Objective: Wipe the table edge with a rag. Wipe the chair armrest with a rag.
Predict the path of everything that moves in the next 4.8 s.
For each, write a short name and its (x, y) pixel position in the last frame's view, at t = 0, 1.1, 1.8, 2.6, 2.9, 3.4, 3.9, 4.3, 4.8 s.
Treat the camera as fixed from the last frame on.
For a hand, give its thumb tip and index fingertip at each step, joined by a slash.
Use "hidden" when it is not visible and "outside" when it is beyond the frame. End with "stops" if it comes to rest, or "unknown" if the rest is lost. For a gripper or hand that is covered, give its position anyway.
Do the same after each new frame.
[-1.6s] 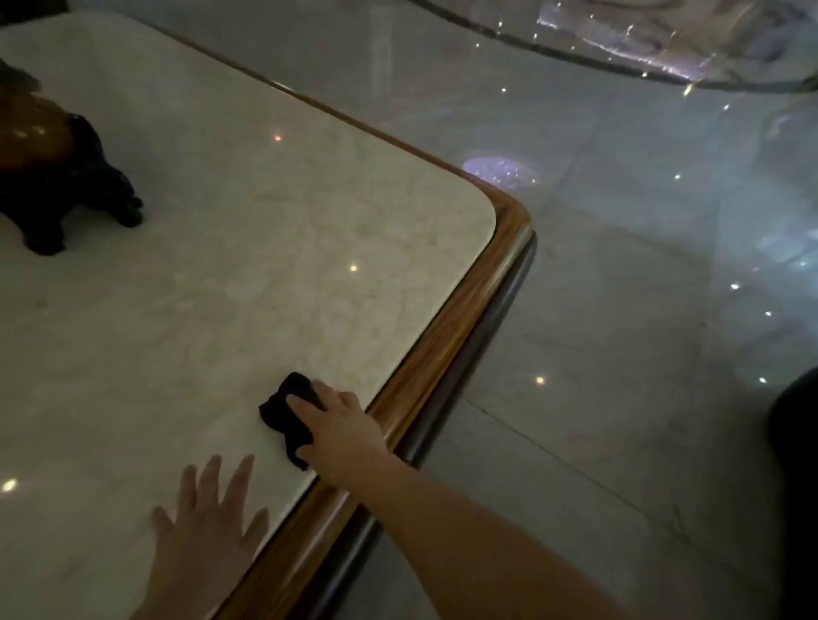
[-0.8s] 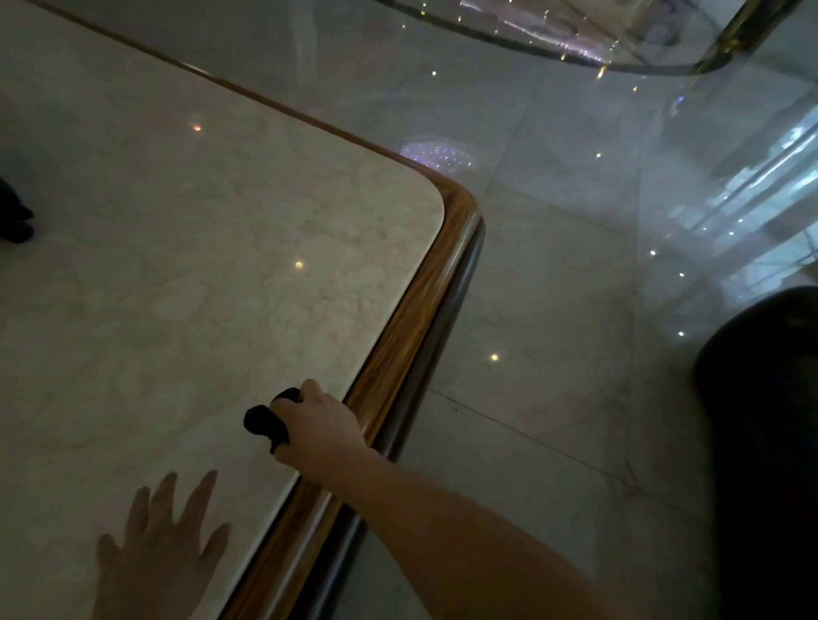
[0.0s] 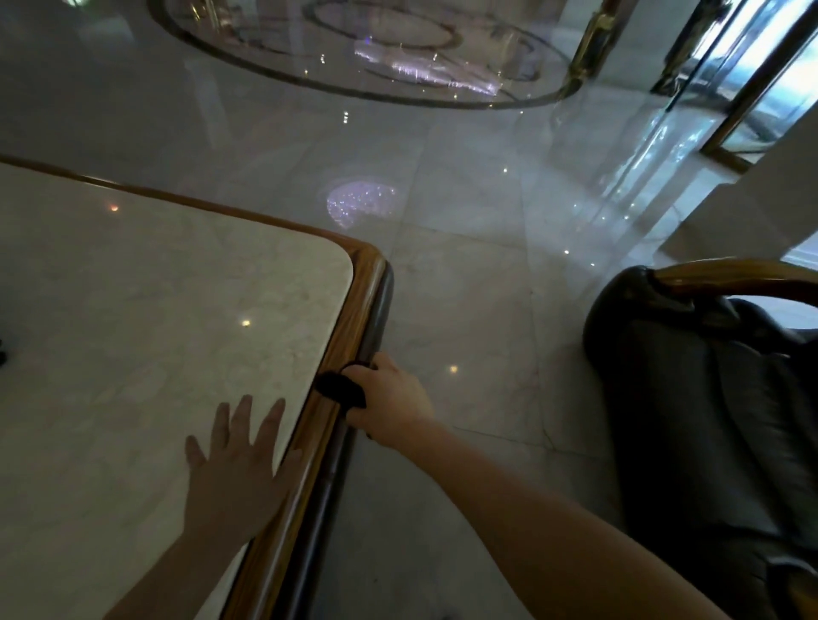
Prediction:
small dark rag: (345, 387) (771, 537) outside outside outside outside outside outside outside
left hand: (300, 440)/(275, 403) (650, 525)/(617, 452) outside outside outside outside outside outside outside
right hand: (347, 412)/(344, 375) (775, 569)/(769, 519) outside outside outside outside outside outside outside

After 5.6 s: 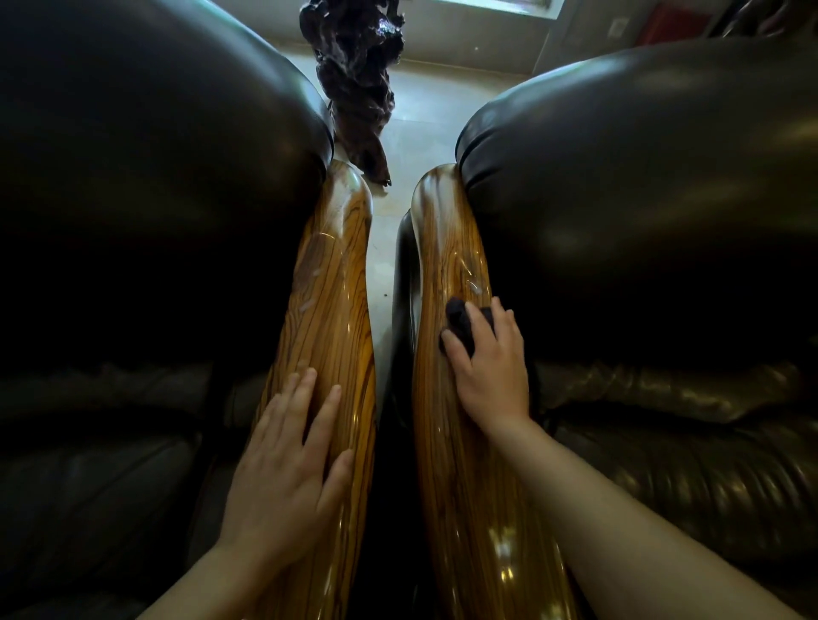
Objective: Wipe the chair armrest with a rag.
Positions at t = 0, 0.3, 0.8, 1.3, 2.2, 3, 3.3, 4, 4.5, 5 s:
small dark rag: (465, 325) (453, 369) (448, 375) (463, 344) (456, 289) (456, 293) (464, 292) (435, 313) (462, 318) (423, 360)
right hand: (449, 330)/(469, 300) (437, 389)/(441, 347) (437, 404)/(438, 355) (452, 360)/(458, 324) (444, 297)/(461, 266) (457, 294)/(446, 273) (438, 295)/(443, 249) (423, 356)/(408, 334) (430, 359)/(433, 316) (407, 409)/(398, 376)

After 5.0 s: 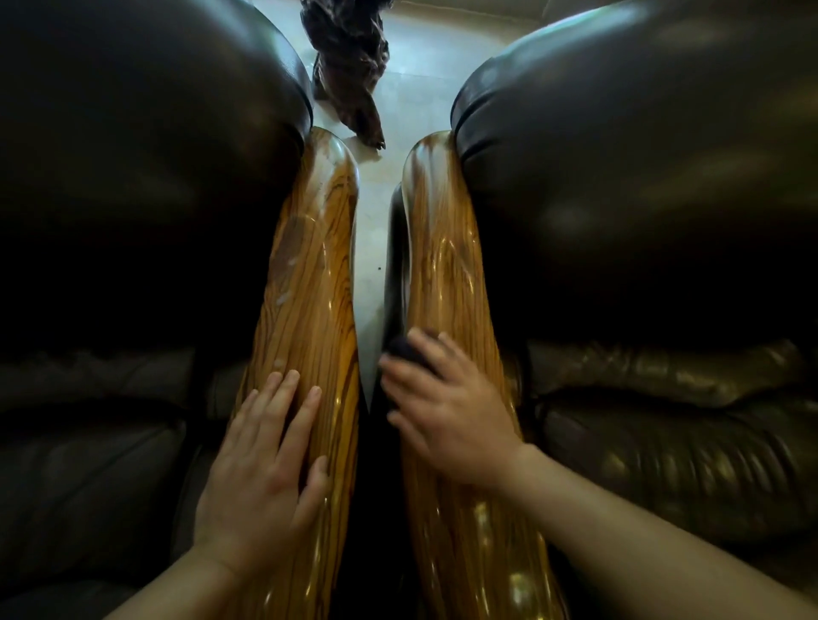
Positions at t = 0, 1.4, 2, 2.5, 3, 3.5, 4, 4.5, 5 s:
small dark rag: (408, 355) (487, 374) (251, 345) (311, 339) (328, 309) (326, 240) (301, 246) (291, 255) (298, 263)
left hand: (322, 458)/(312, 391) (313, 459)/(309, 402) (288, 476)/(283, 427) (291, 466)/(274, 406) (310, 419)/(285, 373) (310, 418)/(288, 369) (309, 418)/(288, 363) stops
right hand: (389, 408)/(382, 372) (438, 396)/(461, 358) (249, 389)/(232, 354) (297, 353)/(302, 310) (308, 305)/(346, 266) (309, 235)/(334, 204) (301, 270)/(288, 239) (297, 283)/(270, 255) (295, 243)/(266, 212)

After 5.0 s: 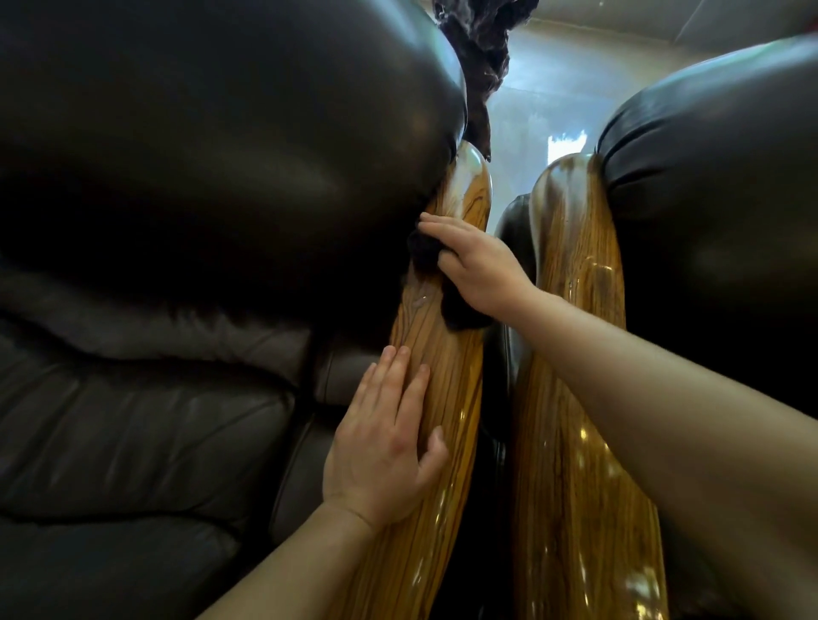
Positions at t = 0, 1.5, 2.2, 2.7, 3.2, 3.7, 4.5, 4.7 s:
small dark rag: (442, 271) (462, 219) (439, 223) (421, 263) (409, 369) (404, 417) (442, 434) (547, 436)
left hand: (436, 425)/(420, 365) (434, 427)/(420, 368) (434, 435)/(421, 371) (433, 427)/(419, 366) (389, 596)/(384, 503) outside/(347, 570) outside outside/(377, 581)
right hand: (445, 251)/(421, 218) (428, 223)/(456, 189) (401, 252)/(406, 227) (400, 290)/(395, 267) (388, 410)/(378, 369) (372, 461)/(366, 411) (421, 464)/(426, 433) (513, 461)/(519, 433)

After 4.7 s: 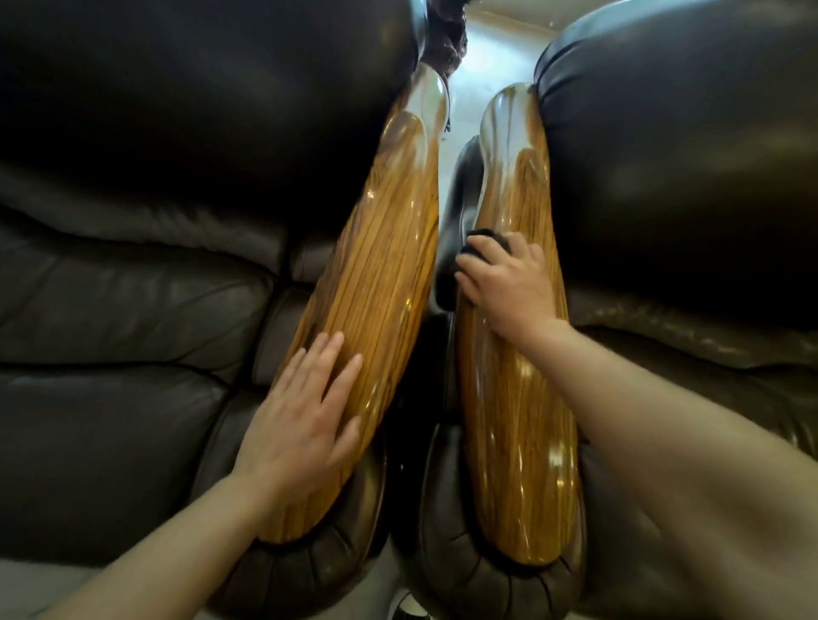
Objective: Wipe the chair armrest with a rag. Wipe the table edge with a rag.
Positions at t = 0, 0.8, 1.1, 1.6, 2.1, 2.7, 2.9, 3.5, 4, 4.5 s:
small dark rag: (486, 252) (533, 265) (488, 369) (407, 380) (49, 424) hidden hidden hidden hidden hidden
left hand: (356, 417)/(353, 356) (392, 390)/(368, 318) (388, 376)/(370, 311) (230, 426)/(208, 332) outside unknown
right hand: (460, 269)/(465, 260) (511, 283)/(517, 252) (469, 400)/(463, 381) (381, 384)/(374, 372) outside unknown

